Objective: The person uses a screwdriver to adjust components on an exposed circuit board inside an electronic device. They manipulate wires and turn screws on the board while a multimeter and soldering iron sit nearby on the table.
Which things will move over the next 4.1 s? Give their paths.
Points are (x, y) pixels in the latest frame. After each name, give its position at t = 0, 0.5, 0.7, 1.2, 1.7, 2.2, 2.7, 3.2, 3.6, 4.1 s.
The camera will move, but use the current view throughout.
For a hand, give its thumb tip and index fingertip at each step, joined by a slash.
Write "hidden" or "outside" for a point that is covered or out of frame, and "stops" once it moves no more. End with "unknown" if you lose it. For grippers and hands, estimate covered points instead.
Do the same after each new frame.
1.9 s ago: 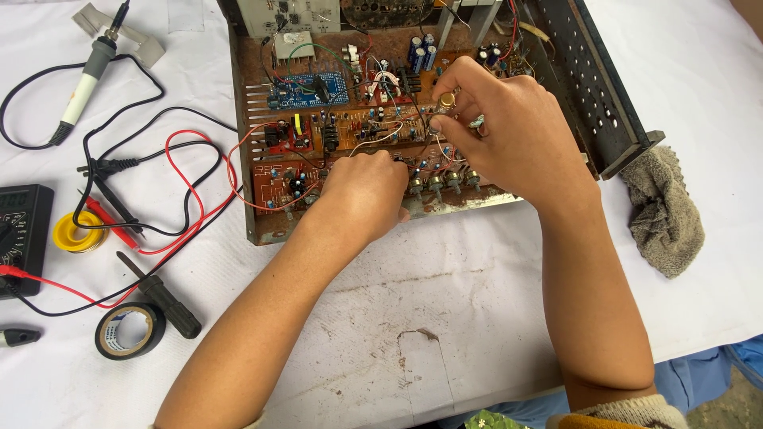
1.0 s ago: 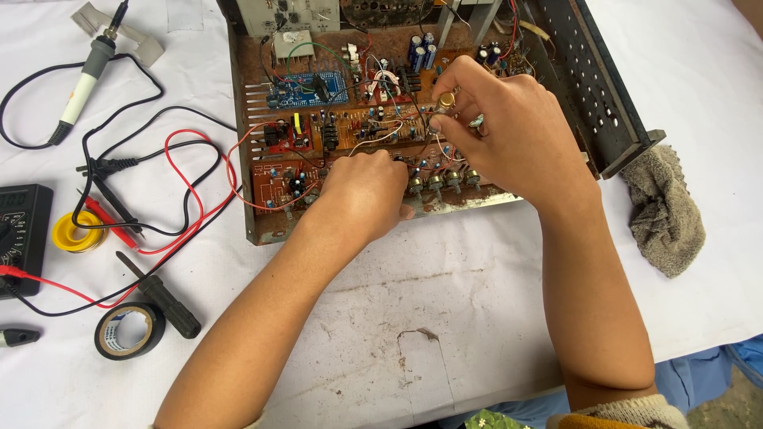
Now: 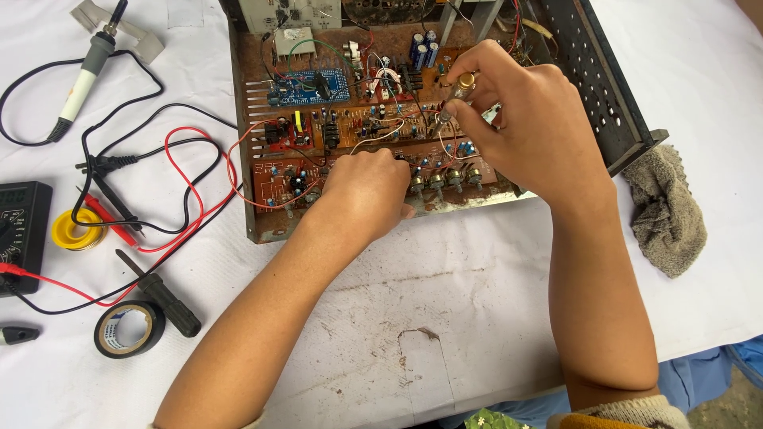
right hand: (455, 107)/(455, 83) (445, 114)/(445, 91) (451, 110)/(453, 87) (442, 115)/(443, 95) (443, 115)/(447, 96) (447, 112)/(449, 95) (442, 117)/(443, 97) (437, 120)/(438, 100) (437, 119)/(437, 101) (440, 117)/(443, 97)

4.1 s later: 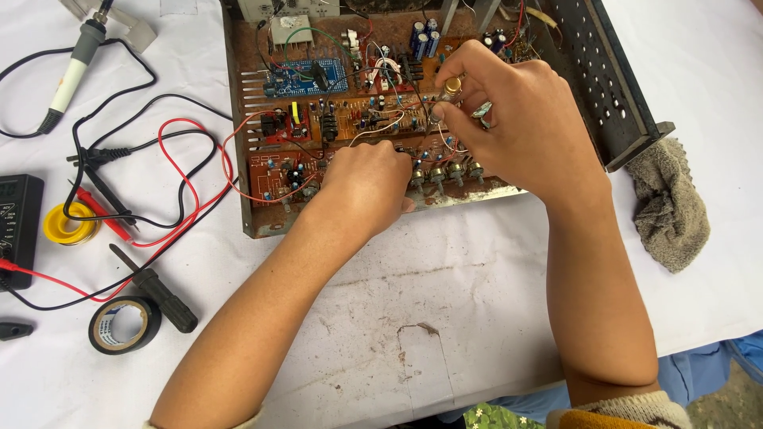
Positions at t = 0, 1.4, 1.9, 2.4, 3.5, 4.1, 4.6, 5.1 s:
clear tester screwdriver with brass cap: (438, 114) (423, 120) (419, 126) (433, 115) (420, 120) (423, 118) (421, 121) (401, 132)
left hand: (409, 205)/(391, 186) (411, 207)/(398, 191) (415, 208)/(394, 194) (413, 204)/(396, 189) (390, 202)/(414, 183) (385, 195)/(408, 190) (388, 198)/(411, 183) (397, 203)/(416, 176)
right hand: (442, 108)/(445, 87) (426, 120)/(425, 95) (419, 123)/(417, 102) (438, 111)/(435, 86) (421, 119)/(415, 96) (426, 117)/(422, 95) (423, 119)/(416, 97) (405, 130)/(395, 111)

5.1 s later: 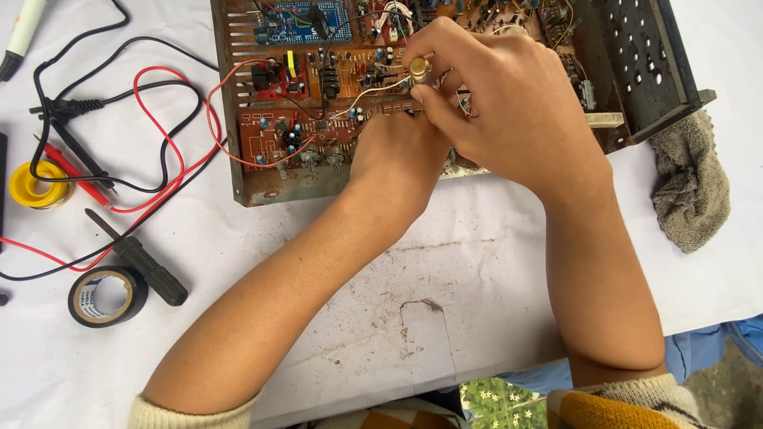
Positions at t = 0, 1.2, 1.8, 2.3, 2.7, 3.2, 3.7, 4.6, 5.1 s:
clear tester screwdriver with brass cap: (420, 88) (443, 75) (464, 64) (464, 65) (464, 77) (465, 74) (472, 49) (464, 69) (460, 55)
left hand: (404, 172)/(426, 143) (397, 178)/(419, 175) (391, 167)/(413, 166) (384, 168)/(409, 177) (385, 165)/(406, 177) (385, 167)/(407, 173) (408, 142)/(422, 139) (415, 180)/(389, 163) (411, 177)/(393, 161)
right hand: (424, 87)/(414, 62) (444, 69)/(437, 29) (489, 27)/(475, 17) (476, 37)/(512, 42) (455, 51)/(500, 51) (464, 48)/(479, 30) (466, 35)/(490, 29) (469, 41)/(478, 8) (471, 28)/(480, 2)

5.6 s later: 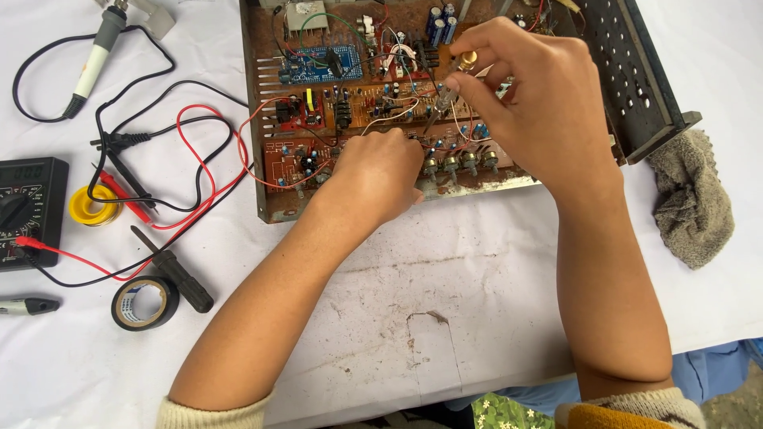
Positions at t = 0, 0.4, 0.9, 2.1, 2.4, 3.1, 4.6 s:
clear tester screwdriver with brass cap: (444, 100) (502, 68) (516, 94) (529, 92) (525, 92) (529, 91) (473, 69)
right hand: (448, 78)/(456, 58) (518, 39)/(527, 36) (521, 70)/(546, 63) (546, 68)/(558, 52) (540, 75)/(550, 55) (529, 72)/(563, 68) (491, 70)/(526, 53)

